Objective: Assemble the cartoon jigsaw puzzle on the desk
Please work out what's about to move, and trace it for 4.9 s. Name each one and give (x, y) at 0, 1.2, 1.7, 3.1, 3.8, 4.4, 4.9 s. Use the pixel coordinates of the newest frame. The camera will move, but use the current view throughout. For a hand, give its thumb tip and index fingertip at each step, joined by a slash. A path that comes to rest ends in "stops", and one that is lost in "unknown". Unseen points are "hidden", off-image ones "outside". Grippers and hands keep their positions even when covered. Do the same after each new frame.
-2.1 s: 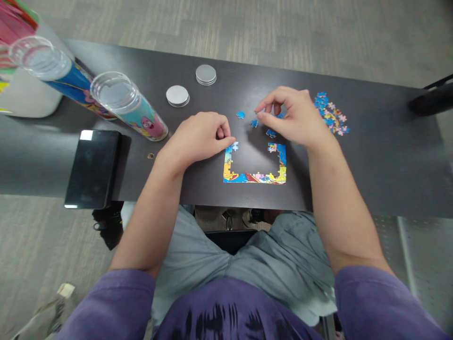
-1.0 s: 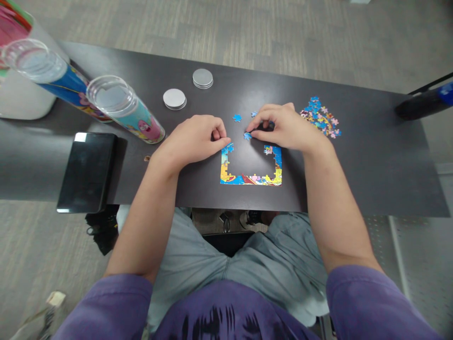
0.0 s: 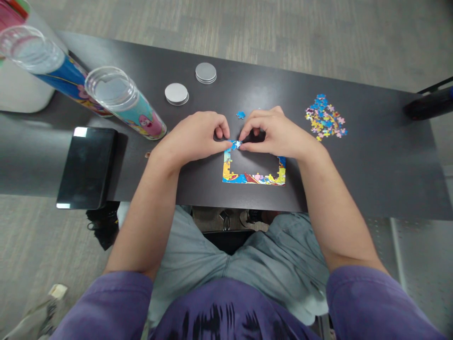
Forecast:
blue jigsaw edge piece: (237, 144) (238, 145) (245, 142) (249, 143) (249, 143) (248, 143) (255, 139)
blue jigsaw edge piece: hidden hidden hidden (243, 139) (236, 145) stops
right hand: (233, 150)/(241, 145) (235, 143)/(241, 141) (240, 149)/(247, 143) (240, 141)/(243, 128) (232, 147)/(239, 138) (246, 149)/(252, 142) (272, 110)/(278, 110)

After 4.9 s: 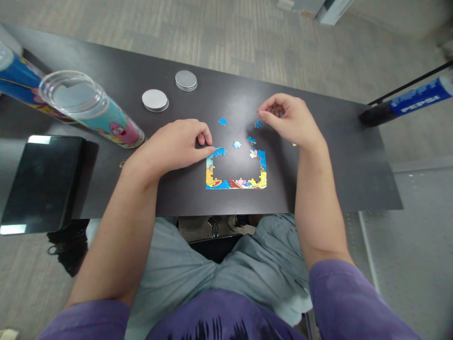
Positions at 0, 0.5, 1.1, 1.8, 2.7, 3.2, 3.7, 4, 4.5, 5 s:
blue jigsaw edge piece: (237, 144) (237, 144) (237, 144) (237, 144) (237, 144) (237, 144) (237, 144) (237, 144) (237, 144) (227, 153)
blue jigsaw edge piece: (252, 140) (250, 140) (250, 139) (246, 141) (227, 149) (253, 132) stops
blue jigsaw edge piece: (258, 124) (258, 124) (258, 124) (258, 124) (258, 124) (258, 124) (257, 124) (256, 125) (227, 147) hidden
right hand: (252, 118)/(258, 118) (246, 148)/(255, 140) (244, 149)/(253, 140) (238, 145)/(249, 140) (226, 155)/(229, 146) (255, 128)/(258, 123) (250, 133)/(260, 125) (250, 131)/(259, 122) (224, 152)/(228, 143) (223, 159)/(230, 150)

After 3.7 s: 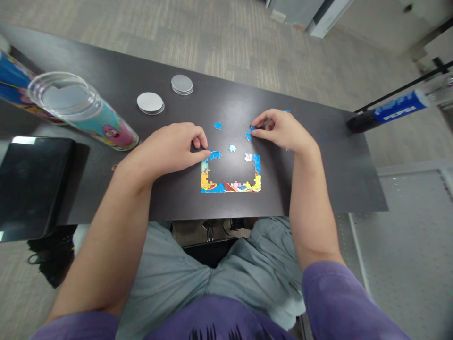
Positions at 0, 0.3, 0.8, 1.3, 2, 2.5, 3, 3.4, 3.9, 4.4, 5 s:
blue jigsaw edge piece: (232, 148) (232, 148) (232, 148) (222, 157) stops
blue jigsaw edge piece: (252, 128) (251, 129) (222, 150) hidden hidden (233, 147) (232, 147) (229, 153) stops
left hand: (206, 155)/(203, 151) (207, 155)/(202, 150) (205, 155)/(203, 150) (205, 155)/(203, 150) (205, 156)/(204, 149) (205, 154)/(205, 149) (217, 157)/(218, 151) stops
right hand: (245, 137)/(255, 129) (245, 135)/(254, 127) (219, 156)/(223, 147) (218, 163)/(225, 153) (221, 157)/(227, 154) (228, 143)/(237, 137) (227, 155)/(235, 149) (227, 162)/(234, 153) (226, 163)/(233, 153) (227, 161)/(233, 152) (246, 131)/(254, 128)

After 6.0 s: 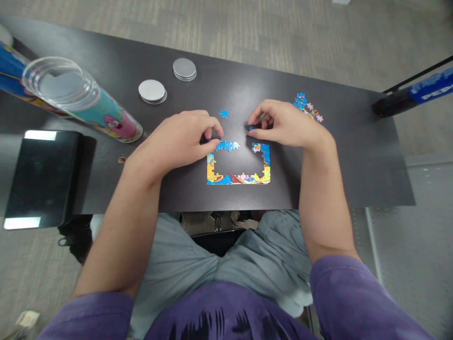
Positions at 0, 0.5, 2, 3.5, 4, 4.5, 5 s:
blue jigsaw edge piece: (251, 128) (248, 132) (237, 146) (240, 145) stops
blue jigsaw edge piece: (224, 113) (224, 113) (224, 113) (224, 113) (223, 114) (242, 120) (245, 130)
left hand: (214, 141)/(220, 139) (215, 144)/(219, 140) (223, 152)/(229, 149) (223, 152)/(231, 148) (212, 138)/(216, 133) (212, 139)/(216, 135) (214, 146)/(218, 137)
right hand: (245, 140)/(251, 129) (241, 143)/(248, 133) (235, 156)/(245, 146) (234, 144)/(244, 138) (222, 122)/(219, 113) (239, 127)/(241, 117) (238, 140)/(251, 127)

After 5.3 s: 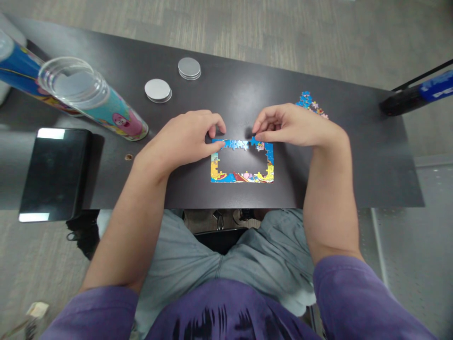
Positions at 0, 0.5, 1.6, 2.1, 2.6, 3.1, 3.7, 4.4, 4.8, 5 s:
left hand: (221, 144)/(223, 137) (220, 144)/(223, 136) (247, 146)/(247, 143) (248, 147)/(247, 143) (250, 145)/(248, 141) (212, 131)/(214, 130) (207, 141)/(205, 138) (200, 134)/(199, 133) (198, 133)/(199, 134) (199, 129)/(199, 131)
right hand: (248, 149)/(255, 136) (244, 152)/(251, 139) (252, 154)/(260, 144) (251, 155)/(261, 142) (250, 153)/(257, 141) (254, 113)/(263, 111) unknown

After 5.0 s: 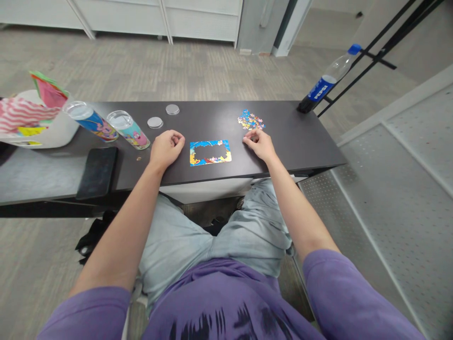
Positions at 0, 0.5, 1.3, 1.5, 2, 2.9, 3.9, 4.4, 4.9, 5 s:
yellow jigsaw piece: (245, 138) (226, 148) (225, 151) (223, 151) (221, 152) (247, 140) stops
yellow patterned jigsaw piece: hidden hidden hidden hidden hidden (252, 129) (259, 144) (256, 147) (251, 151) (242, 149)
right hand: (243, 139)/(245, 139) (223, 149)/(228, 144) (223, 152)/(227, 148) (221, 149)/(224, 146) (220, 150)/(222, 147) (251, 133)/(251, 131) (257, 144)/(262, 146) (252, 148)/(258, 147) (244, 154)/(251, 150) (238, 152)/(243, 148)

